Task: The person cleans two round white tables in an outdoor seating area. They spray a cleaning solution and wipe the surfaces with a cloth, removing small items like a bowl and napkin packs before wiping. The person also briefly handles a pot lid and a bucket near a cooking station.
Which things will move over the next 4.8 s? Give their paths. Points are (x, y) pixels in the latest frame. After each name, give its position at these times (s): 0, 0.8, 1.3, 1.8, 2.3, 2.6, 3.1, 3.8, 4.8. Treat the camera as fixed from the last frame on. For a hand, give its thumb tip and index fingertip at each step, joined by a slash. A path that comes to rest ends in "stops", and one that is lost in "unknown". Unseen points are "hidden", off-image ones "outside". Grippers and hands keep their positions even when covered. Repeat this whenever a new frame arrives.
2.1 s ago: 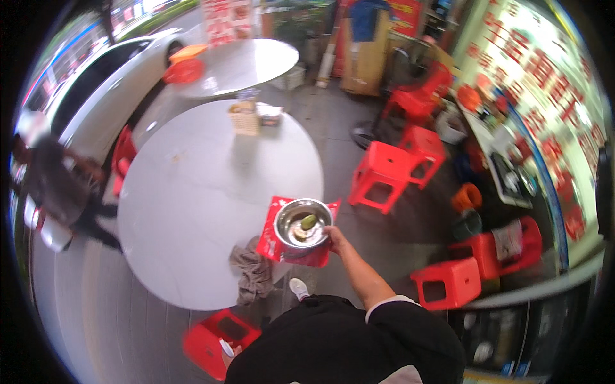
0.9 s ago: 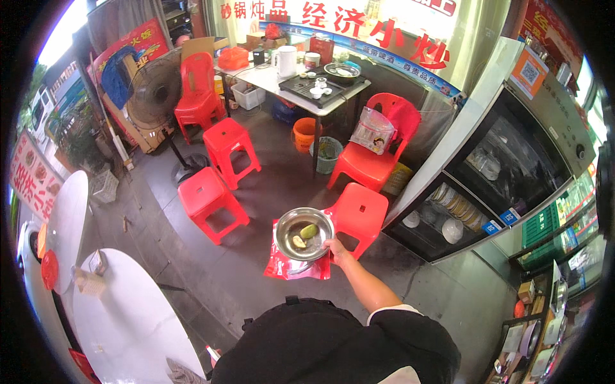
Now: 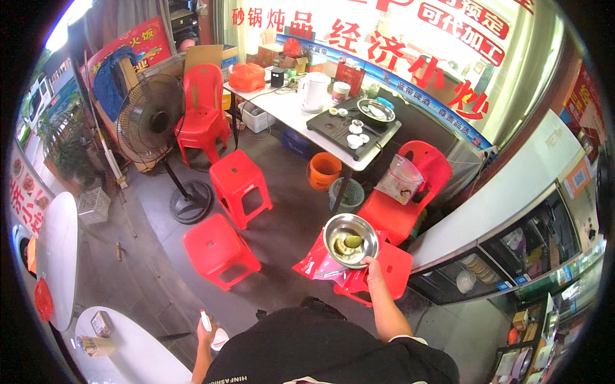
steel bowl with fruit pieces: (351, 240) (300, 128) (281, 84) (281, 107) (283, 98) (279, 95) stops
red plastic packet: (332, 261) (298, 151) (271, 103) (272, 114) (278, 108) stops
white spray bottle: (213, 332) (217, 310) (218, 270) (219, 275) (226, 249) (237, 256) (275, 257) (352, 301) (328, 347)
left hand: (218, 326)/(209, 320) (228, 297)/(219, 298) (226, 262)/(217, 264) (227, 257)/(217, 261) (231, 242)/(220, 247) (242, 247)/(234, 255) (265, 253)/(261, 264) (340, 306)/(344, 315) (319, 355)/(327, 360)
right hand: (364, 261)/(363, 259) (312, 141)/(305, 141) (289, 97)/(284, 96) (282, 109)/(286, 111) (288, 106)/(300, 104) (263, 113)/(261, 106) (239, 161)/(233, 162) (244, 222)/(246, 220) (199, 310)/(199, 312)

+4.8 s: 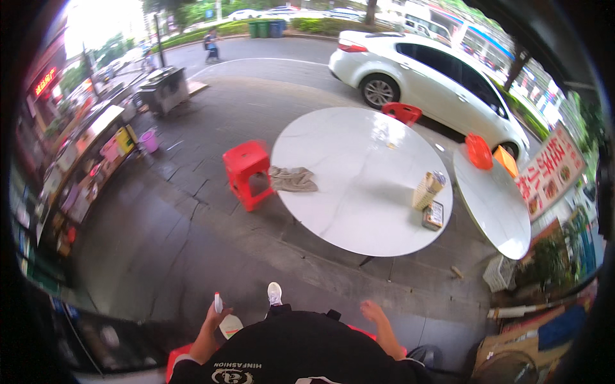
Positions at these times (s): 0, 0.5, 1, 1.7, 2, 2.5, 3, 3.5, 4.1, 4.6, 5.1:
white spray bottle: (227, 320) (207, 274) (190, 288) (204, 259) (248, 232) (344, 244) (434, 257) (471, 249) (485, 248) (494, 242) (507, 240)
grey cleaning cloth: (292, 180) (292, 180) (290, 178) (313, 212) (374, 263) (382, 338) (421, 343) (457, 331) (490, 310) (500, 308) (513, 295)
left hand: (233, 310)/(224, 305) (215, 270)/(211, 259) (196, 284)/(190, 281) (214, 260)/(210, 253) (262, 227)/(263, 220) (362, 241)/(365, 235) (449, 258)/(451, 252) (484, 249)/(484, 245) (498, 245)/(492, 241) (506, 239)/(501, 237) (516, 241)/(512, 238)
right hand: (360, 308)/(360, 305) (332, 252)/(331, 249) (293, 190)/(289, 180) (322, 204)/(322, 212) (388, 270)/(385, 275) (405, 343)/(397, 342) (430, 351)/(424, 346) (463, 343)/(458, 339) (492, 316)/(487, 317) (506, 312)/(500, 312) (519, 300)/(515, 300)

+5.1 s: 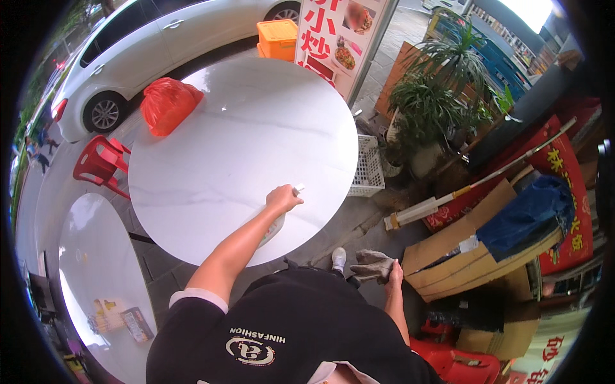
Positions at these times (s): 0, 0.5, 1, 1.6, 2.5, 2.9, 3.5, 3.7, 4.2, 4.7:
white spray bottle: (276, 220) (302, 179) (246, 189) (293, 144) (274, 112) (257, 156) (236, 233) (226, 241) (211, 231) (222, 234)
grey cleaning cloth: (373, 266) (398, 231) (399, 207) (386, 152) (384, 131) (381, 130) (369, 128) (369, 134) stops
left hand: (301, 201)/(293, 197) (320, 157)/(309, 155) (250, 163)/(240, 162) (314, 119)/(307, 120) (270, 91)/(264, 93) (247, 131)/(238, 136) (206, 210)/(203, 221) (197, 218)/(194, 229) (181, 209)/(178, 220) (198, 218)/(197, 226)
right hand: (397, 259)/(388, 259) (414, 222)/(405, 225) (415, 189)/(407, 194) (398, 136)/(394, 140) (391, 119)/(386, 124) (382, 114)/(379, 120) (371, 108)/(366, 114) (371, 111)/(366, 117) (376, 112)/(370, 117) (372, 109)/(366, 115)

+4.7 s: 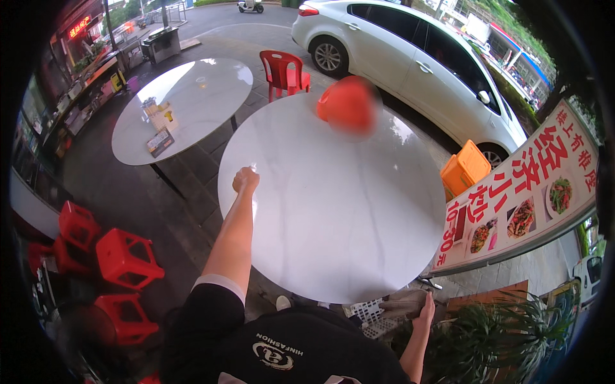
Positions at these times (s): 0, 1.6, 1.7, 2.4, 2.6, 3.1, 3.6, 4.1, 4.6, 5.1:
white spray bottle: (250, 199) (243, 271) (242, 273) (232, 281) (243, 267) (223, 284) (197, 315) (234, 294) (209, 303) (149, 315)
grey cleaning cloth: (406, 303) (427, 215) (426, 211) (321, 189) (405, 201) (411, 234) (252, 244) (398, 240) (363, 268) (240, 232)
left hand: (255, 173)/(249, 175) (239, 253)/(233, 248) (238, 255)/(232, 250) (226, 263)/(221, 261) (238, 251)/(232, 245) (218, 270)/(216, 267) (188, 298)/(185, 297) (226, 281)/(225, 279) (203, 289)/(201, 286) (144, 302)/(143, 298)
right hand: (431, 292)/(424, 291) (416, 206)/(429, 201) (412, 200)/(425, 195) (320, 189)/(323, 177) (403, 203)/(411, 196) (397, 229)/(408, 223) (249, 252)/(250, 240) (395, 242)/(402, 238) (348, 271)/(363, 261) (226, 248)/(233, 238)

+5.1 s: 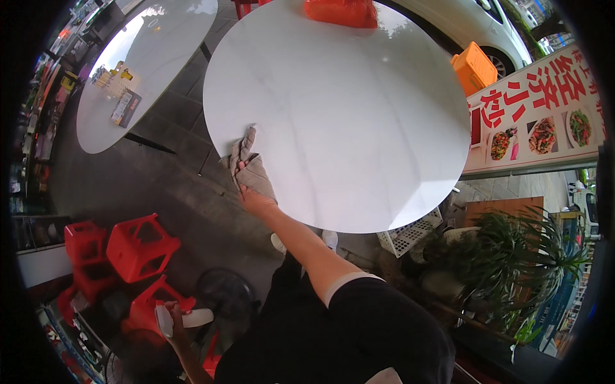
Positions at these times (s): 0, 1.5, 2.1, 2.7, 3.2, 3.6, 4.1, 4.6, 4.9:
white spray bottle: (186, 319) (138, 239) (111, 192) (120, 177) (114, 139) (124, 119) (144, 104) (136, 109) (123, 112)
grey cleaning cloth: (250, 171) (268, 144) (248, 130) (313, 165) (273, 142) (292, 114) (354, 73) (257, 51) (273, 73)
left hand: (175, 306)/(172, 303) (131, 224)/(129, 221) (109, 177)/(108, 176) (122, 160)/(121, 157) (120, 128)/(120, 126) (131, 111)/(131, 109) (150, 101)/(151, 98) (141, 106)/(141, 102) (129, 107)/(130, 104)
right hand: (239, 196)/(244, 180) (247, 146)/(263, 131) (265, 131)/(270, 123) (301, 159)/(324, 149) (259, 127)/(285, 129) (279, 95)/(304, 100) (341, 56)/(362, 58) (239, 47)/(255, 34) (261, 69)/(276, 57)

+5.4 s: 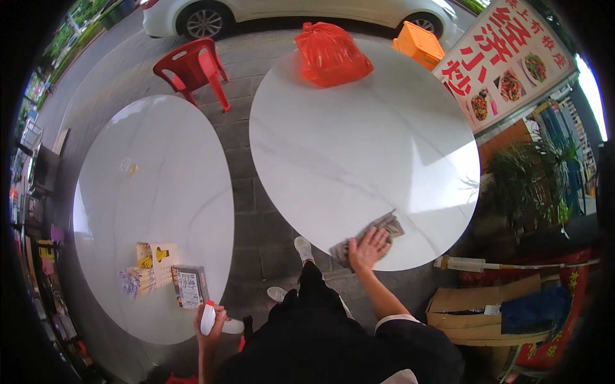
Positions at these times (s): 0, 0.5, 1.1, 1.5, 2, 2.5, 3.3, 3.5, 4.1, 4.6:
white spray bottle: (222, 324) (225, 309) (236, 325) (222, 347) (210, 372) (216, 383) (205, 368) (205, 368) (216, 382) (201, 359)
grey cleaning cloth: (368, 240) (274, 140) (267, 174) (310, 229) (285, 252) (217, 248) stops
napkin pack: (190, 286) (190, 286) (190, 286) (190, 286) (190, 286) (190, 288) (347, 217) (360, 217) stops
beige chopstick basket: (149, 269) (149, 269) (149, 269) (149, 269) (149, 269) (149, 269) (149, 269) (149, 269) (158, 266) (279, 187)
left hand: (222, 313)/(219, 309) (223, 300)/(219, 298) (234, 315)/(231, 315) (223, 336)/(220, 334) (207, 362)/(203, 361) (210, 375)/(207, 373) (201, 359)/(198, 358) (201, 360)/(198, 359) (209, 374)/(206, 373) (198, 350)/(195, 349)
right hand: (351, 239)/(374, 227) (256, 145)/(273, 126) (261, 188)/(261, 185) (319, 256)/(319, 255) (285, 242)/(280, 234) (214, 285)/(209, 286) (303, 228)/(305, 221) (231, 256)/(223, 245) (173, 254)/(175, 248) (309, 189)/(312, 182)

